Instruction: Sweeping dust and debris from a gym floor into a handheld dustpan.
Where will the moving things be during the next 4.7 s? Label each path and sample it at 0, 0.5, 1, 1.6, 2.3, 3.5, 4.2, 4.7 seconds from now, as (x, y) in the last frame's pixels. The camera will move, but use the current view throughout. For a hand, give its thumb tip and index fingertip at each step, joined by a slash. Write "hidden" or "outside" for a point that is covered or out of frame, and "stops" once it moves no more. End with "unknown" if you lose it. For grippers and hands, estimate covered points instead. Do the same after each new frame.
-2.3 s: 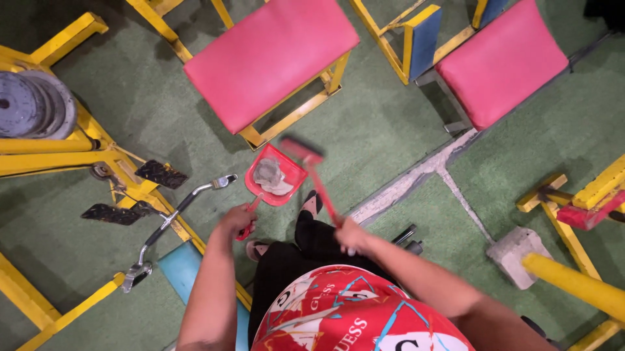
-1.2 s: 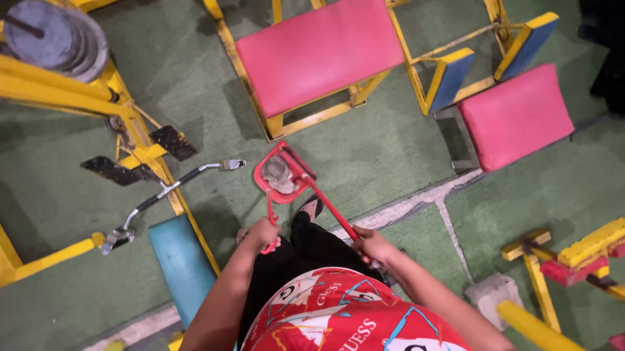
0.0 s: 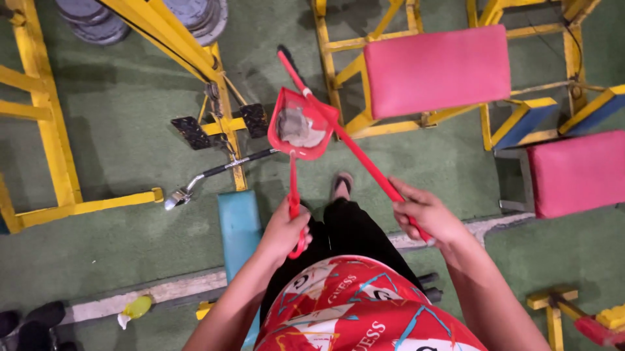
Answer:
red long-handled dustpan: (301, 129) (291, 86) (292, 81) (292, 82) (293, 84) (266, 35) outside outside
red broom with black bristles: (345, 137) (309, 41) outside (336, 65) (335, 86) (297, 38) outside outside
left hand: (309, 215)/(305, 199) (313, 135)/(307, 129) (321, 116)/(318, 117) (324, 114)/(320, 114) (326, 116)/(323, 116) (288, 86)/(284, 85) (264, 24)/(263, 26) (274, 3)/(272, 5)
right hand: (398, 208)/(389, 180) (352, 98)/(351, 75) (326, 26)/(317, 15) (391, 87)/(378, 76) (379, 115)/(364, 100) (335, 112)/(332, 86) outside outside

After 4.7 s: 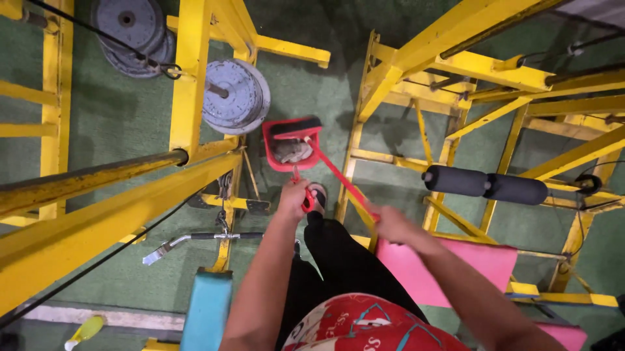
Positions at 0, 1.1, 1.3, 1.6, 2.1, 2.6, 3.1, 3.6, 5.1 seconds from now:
red long-handled dustpan: (292, 150) (284, 149) (286, 149) (285, 151) (285, 153) (299, 161) (301, 172) (302, 170) (292, 206)
red broom with black bristles: (330, 167) (327, 98) (319, 131) (332, 143) (327, 145) (363, 110) (346, 192) (358, 152) (307, 260)
left hand: (308, 179)/(305, 178) (294, 184)/(292, 184) (293, 185)/(291, 184) (293, 181)/(292, 182) (292, 185)/(291, 186) (293, 224)/(290, 215) (292, 211)/(291, 207) (280, 219)/(279, 217) (282, 244)/(285, 231)
right hand: (377, 223)/(364, 198) (363, 161)/(355, 138) (358, 180)/(343, 156) (381, 184)/(364, 163) (373, 185)/(354, 166) (392, 173)/(387, 146) (379, 254)/(373, 231) (371, 228)/(371, 206) (297, 328)/(310, 301)

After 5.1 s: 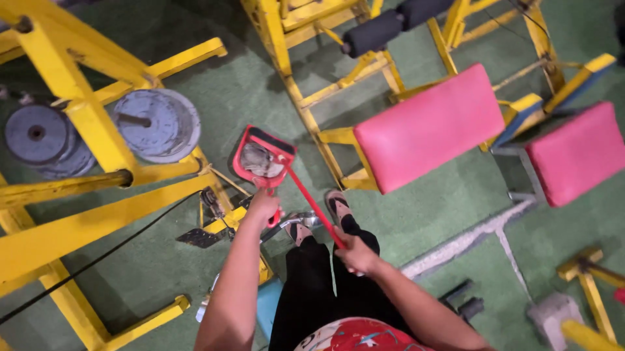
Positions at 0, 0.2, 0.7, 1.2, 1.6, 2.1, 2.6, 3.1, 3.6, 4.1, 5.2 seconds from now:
red long-handled dustpan: (263, 162) (273, 165) (331, 206) (374, 247) (435, 261) (417, 246) (411, 241) (405, 243) (407, 246) (437, 260) (524, 206)
red broom with black bristles: (306, 194) (318, 205) (400, 258) (520, 322) (528, 297) (531, 218) (446, 247) (505, 256) (445, 270) (493, 291) (561, 252)
left hand: (278, 199)/(274, 188) (279, 226)/(274, 209) (291, 307)/(281, 276) outside/(305, 321) (391, 325)/(387, 294) (396, 282)/(391, 268) (400, 273)/(394, 251) (394, 277)/(390, 257) (394, 280)/(389, 277) (413, 298)/(411, 285) (496, 230)/(492, 220)
right hand: (337, 253)/(336, 227) (361, 271)/(356, 240) (475, 347)/(450, 302) outside outside/(551, 340) (530, 250)/(525, 237) (456, 312)/(450, 290) (527, 316)/(520, 298) (451, 323)/(448, 307) (503, 346)/(495, 325) (553, 289)/(549, 276)

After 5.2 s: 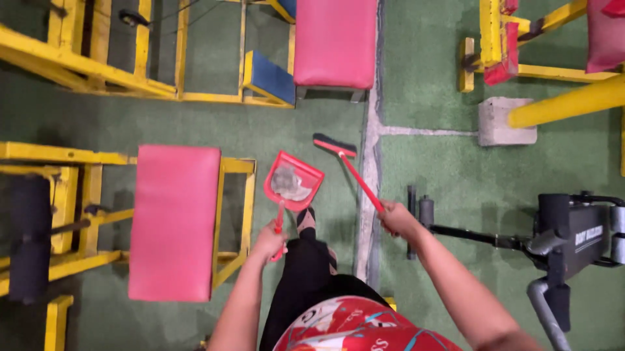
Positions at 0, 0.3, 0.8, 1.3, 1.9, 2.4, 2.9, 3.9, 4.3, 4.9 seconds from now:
red long-handled dustpan: (292, 185) (290, 170) (287, 165) (287, 167) (302, 163) (375, 134) (417, 116) (415, 117) (426, 105) (429, 67)
red broom with black bristles: (356, 175) (354, 129) (328, 187) (332, 144) (356, 179) (477, 144) (500, 153) (467, 144) (470, 126) (513, 91)
left hand: (288, 235)/(285, 224) (285, 214)/(280, 207) (287, 207)/(284, 200) (284, 210)/(282, 200) (281, 207)/(283, 196) (344, 168)/(340, 161) (397, 139)/(393, 135) (398, 139)/(393, 135) (402, 126)/(398, 123) (426, 83)/(406, 85)
right hand: (378, 214)/(373, 201) (365, 170)/(366, 159) (364, 238)/(359, 221) (344, 189)/(342, 186) (381, 235)/(381, 217) (471, 170)/(472, 171) (487, 173)/(489, 173) (459, 177)/(459, 173) (484, 174)/(478, 165) (511, 126)/(507, 126)

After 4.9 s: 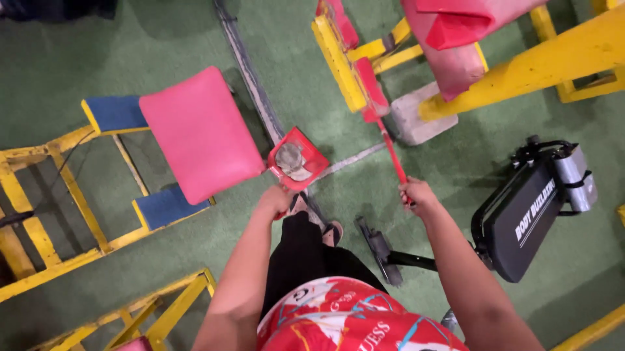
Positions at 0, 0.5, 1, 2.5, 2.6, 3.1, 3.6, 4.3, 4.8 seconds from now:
red long-handled dustpan: (296, 164) (288, 157) (285, 151) (294, 117) (291, 105) (258, 20) (248, 19) (238, 14) (240, 7)
red broom with black bristles: (390, 145) (321, 175) (323, 142) (328, 92) (326, 75) outside outside outside outside
left hand: (297, 188)/(284, 188) (291, 198)/(284, 191) (287, 187)/(287, 192) (323, 159)/(318, 158) (317, 154)/(311, 150) (267, 72)/(267, 67) (249, 56)/(250, 55) (257, 49)/(253, 50) (242, 51)/(243, 48)
right hand: (399, 189)/(400, 179) (343, 225)/(342, 207) (338, 184)/(338, 174) (387, 101)/(369, 94) (382, 88)/(363, 79) outside outside outside (286, 18)/(287, 11)

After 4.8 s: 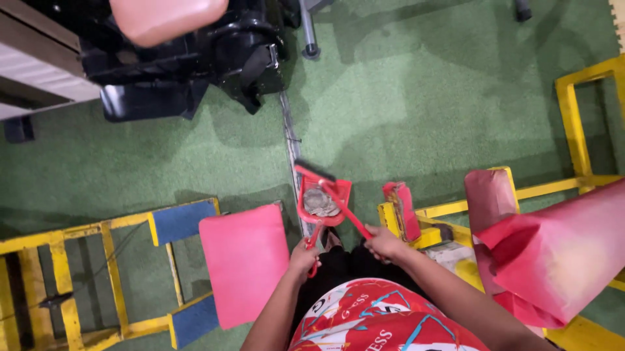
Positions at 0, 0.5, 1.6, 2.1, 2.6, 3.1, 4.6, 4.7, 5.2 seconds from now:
red long-handled dustpan: (322, 203) (313, 138) (324, 75) (324, 77) (335, 63) (344, 84) (355, 95) (353, 95) (348, 95)
red broom with black bristles: (339, 202) (367, 120) (367, 73) (376, 47) (381, 83) (425, 92) (400, 128) (421, 132) (370, 117)
left hand: (317, 250)/(317, 242) (310, 201)/(299, 184) (329, 109)/(325, 109) (328, 112)/(324, 107) (324, 106)/(329, 91) (318, 104)/(319, 103) (312, 100)/(322, 97) (312, 102)/(321, 99) (309, 107)/(317, 103)
right hand: (367, 243)/(366, 223) (397, 177)/(396, 156) (409, 98)/(394, 89) (383, 90)/(383, 90) (413, 126)/(407, 114) (409, 124)/(409, 122) (394, 171)/(400, 168) (403, 171)/(414, 169) (357, 146)/(361, 143)

